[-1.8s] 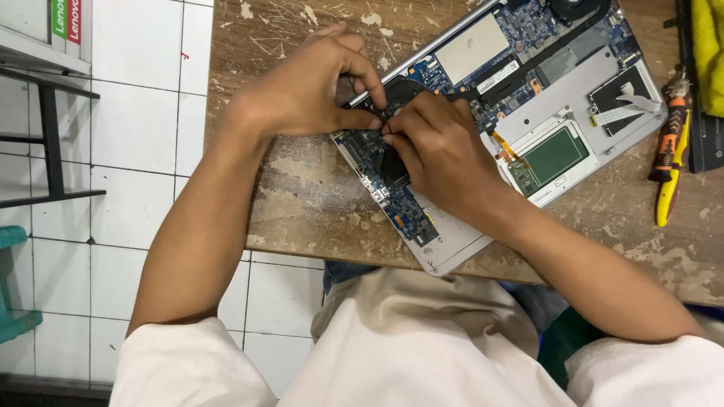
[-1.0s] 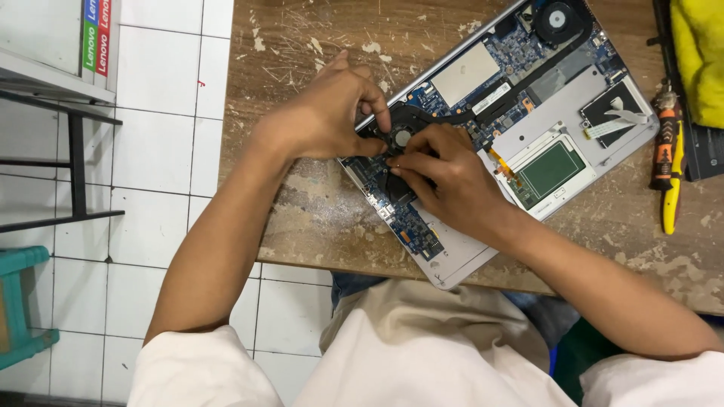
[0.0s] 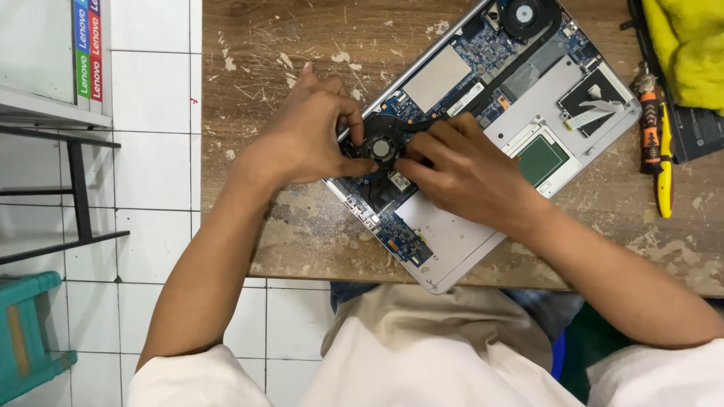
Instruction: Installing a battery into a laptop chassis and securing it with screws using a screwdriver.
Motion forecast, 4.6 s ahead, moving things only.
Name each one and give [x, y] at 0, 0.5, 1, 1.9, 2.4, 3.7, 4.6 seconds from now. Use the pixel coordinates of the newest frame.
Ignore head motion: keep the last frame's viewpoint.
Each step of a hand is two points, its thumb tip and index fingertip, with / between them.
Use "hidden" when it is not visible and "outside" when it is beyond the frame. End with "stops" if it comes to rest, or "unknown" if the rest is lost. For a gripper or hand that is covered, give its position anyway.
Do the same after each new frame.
open silver laptop chassis: [480, 136] [488, 133] [468, 137] [430, 118] stops
black laptop battery: [684, 119] [684, 119] [684, 119] [671, 102] [669, 99] outside [424, 189]
yellow cloth: [688, 47] [688, 47] [688, 47] [688, 47] outside outside outside
left hand: [373, 177]/[356, 156] [396, 182]/[370, 130] [453, 168]/[419, 99] [396, 108]/[409, 48] [694, 55]/[722, 62] outside [292, 233]/[298, 239]
right hand: [419, 160]/[407, 168] [481, 137]/[486, 131] [615, 51]/[607, 55] [696, 123]/outside [662, 126]/outside outside [579, 212]/[581, 223]

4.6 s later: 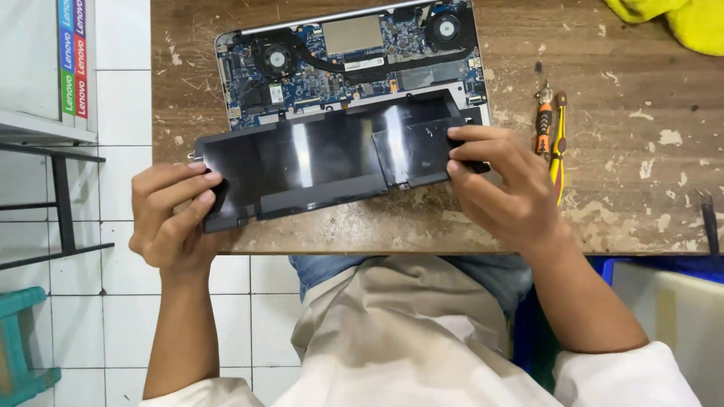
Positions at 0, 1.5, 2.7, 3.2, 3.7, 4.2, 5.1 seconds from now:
black laptop battery: [334, 158] [377, 90] [345, 140] [376, 134] [370, 136] [364, 141] [364, 140]
right hand: [455, 166]/[458, 176] [348, 187]/[356, 160] [406, 197]/[415, 199] [480, 177]/[489, 177] [463, 172]/[473, 172] [439, 166]/[445, 147] [439, 169]/[445, 140]

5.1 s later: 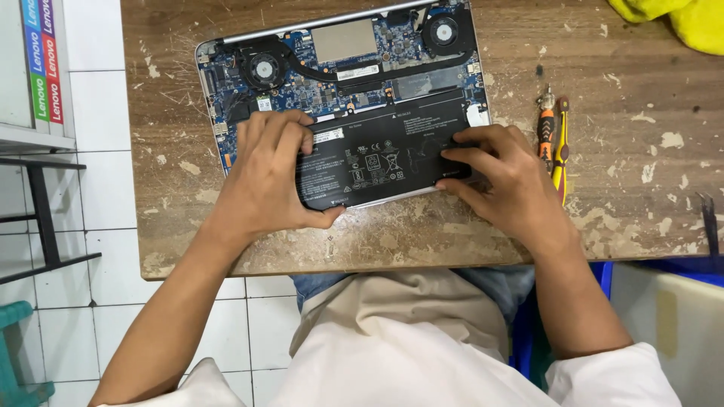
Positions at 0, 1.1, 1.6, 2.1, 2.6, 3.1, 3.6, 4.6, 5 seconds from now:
black laptop battery: [362, 156] [357, 142] [357, 134] [340, 131] [354, 130] stops
orange and black screwdriver: [545, 132] [545, 132] [545, 132] [543, 141] [474, 111] [476, 82] [480, 96] [492, 92] [497, 89]
left hand: [343, 213]/[303, 152] [353, 196]/[336, 120] [415, 172]/[409, 104] [465, 156]/[469, 97] [444, 103]/[448, 42] [435, 87]/[436, 60] [436, 84]/[442, 77] [425, 84]/[427, 71] [425, 87]/[429, 77]
right hand: [441, 182]/[447, 152] [442, 172]/[445, 146] [463, 160]/[471, 143] [533, 144]/[548, 142] [481, 123]/[481, 103] [460, 87]/[469, 73] [466, 91]/[476, 88] [474, 95]/[486, 91] [477, 91]/[482, 88]

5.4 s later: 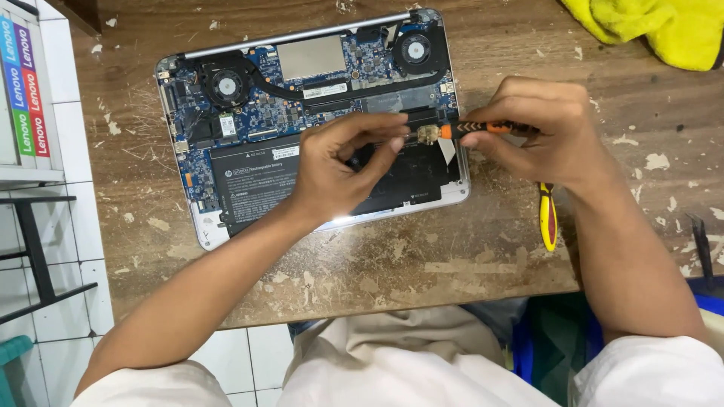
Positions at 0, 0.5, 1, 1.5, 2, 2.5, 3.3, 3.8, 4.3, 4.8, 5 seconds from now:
orange and black screwdriver: [477, 128] [479, 92] [361, 75] [359, 78] [358, 94] [351, 92] [356, 77] [351, 91] [355, 92] [346, 98] [356, 89]
left hand: [398, 145]/[402, 121] [399, 216]/[382, 146] [398, 224]/[382, 145] [399, 223]/[383, 146] [397, 225]/[382, 147] [397, 221]/[380, 147] stops
right hand: [459, 141]/[469, 125] [465, 101]/[500, 59] [372, 94]/[389, 45] [372, 97]/[380, 46] [364, 115]/[368, 82] [350, 118]/[369, 74] [350, 106]/[371, 63] [346, 112]/[361, 70] [350, 112]/[359, 64] [353, 120]/[348, 72] [344, 118]/[358, 65]

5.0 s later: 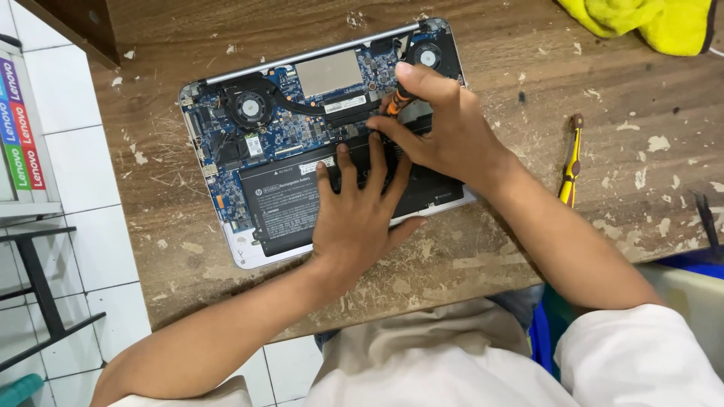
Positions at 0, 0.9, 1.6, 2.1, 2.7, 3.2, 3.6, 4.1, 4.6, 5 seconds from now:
orange and black screwdriver: [397, 101] [452, 88] [442, 115] [453, 102] [455, 106] [453, 109] [449, 108] [420, 90] [258, 132] [249, 128]
left hand: [423, 219]/[404, 152] [398, 171]/[380, 139] [384, 160]/[383, 154] [374, 157]/[372, 152] [381, 163]/[380, 147] [379, 159]/[376, 143] [375, 158]/[370, 139] [308, 163]/[310, 133] [287, 215]/[246, 180] [289, 214]/[248, 175]
right hand: [376, 127]/[400, 78] [425, 99]/[492, 49] [408, 128]/[476, 80] [423, 105]/[496, 59] [427, 107]/[500, 67] [426, 109]/[507, 70] [426, 105]/[502, 72] [393, 99]/[469, 34] [262, 153]/[256, 100] [254, 150]/[239, 99]

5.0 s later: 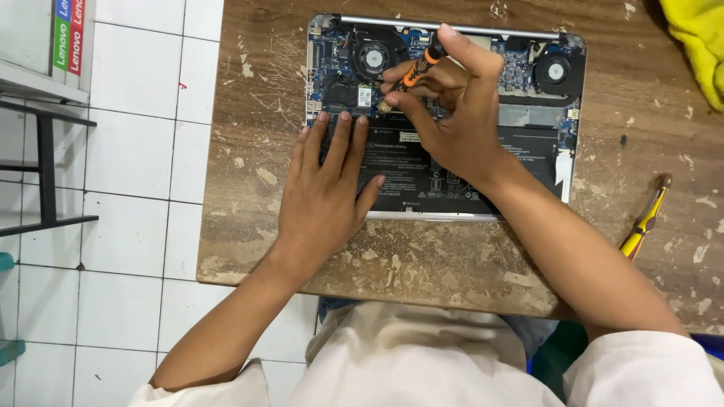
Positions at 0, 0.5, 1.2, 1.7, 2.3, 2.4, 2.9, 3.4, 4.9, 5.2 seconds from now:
orange and black screwdriver: [415, 74] [394, 92] [401, 83] [408, 76] [392, 74] [387, 68] [391, 63] [398, 75] [415, 68] [438, 69]
left hand: [384, 175]/[362, 123] [383, 173]/[366, 121] [408, 103]/[397, 46] [411, 81]/[420, 26] [425, 80]/[414, 50] [415, 71]/[406, 41] [416, 76]/[406, 36] [414, 85]/[414, 62] [388, 78]/[379, 12] [370, 26]/outside
right hand: [394, 98]/[441, 39] [389, 113]/[397, 74] [392, 111]/[410, 61] [388, 103]/[417, 61] [375, 110]/[404, 62] [377, 107]/[402, 59] [379, 98]/[411, 39] [376, 106]/[390, 89] [384, 98]/[401, 86] [407, 98]/[418, 81]

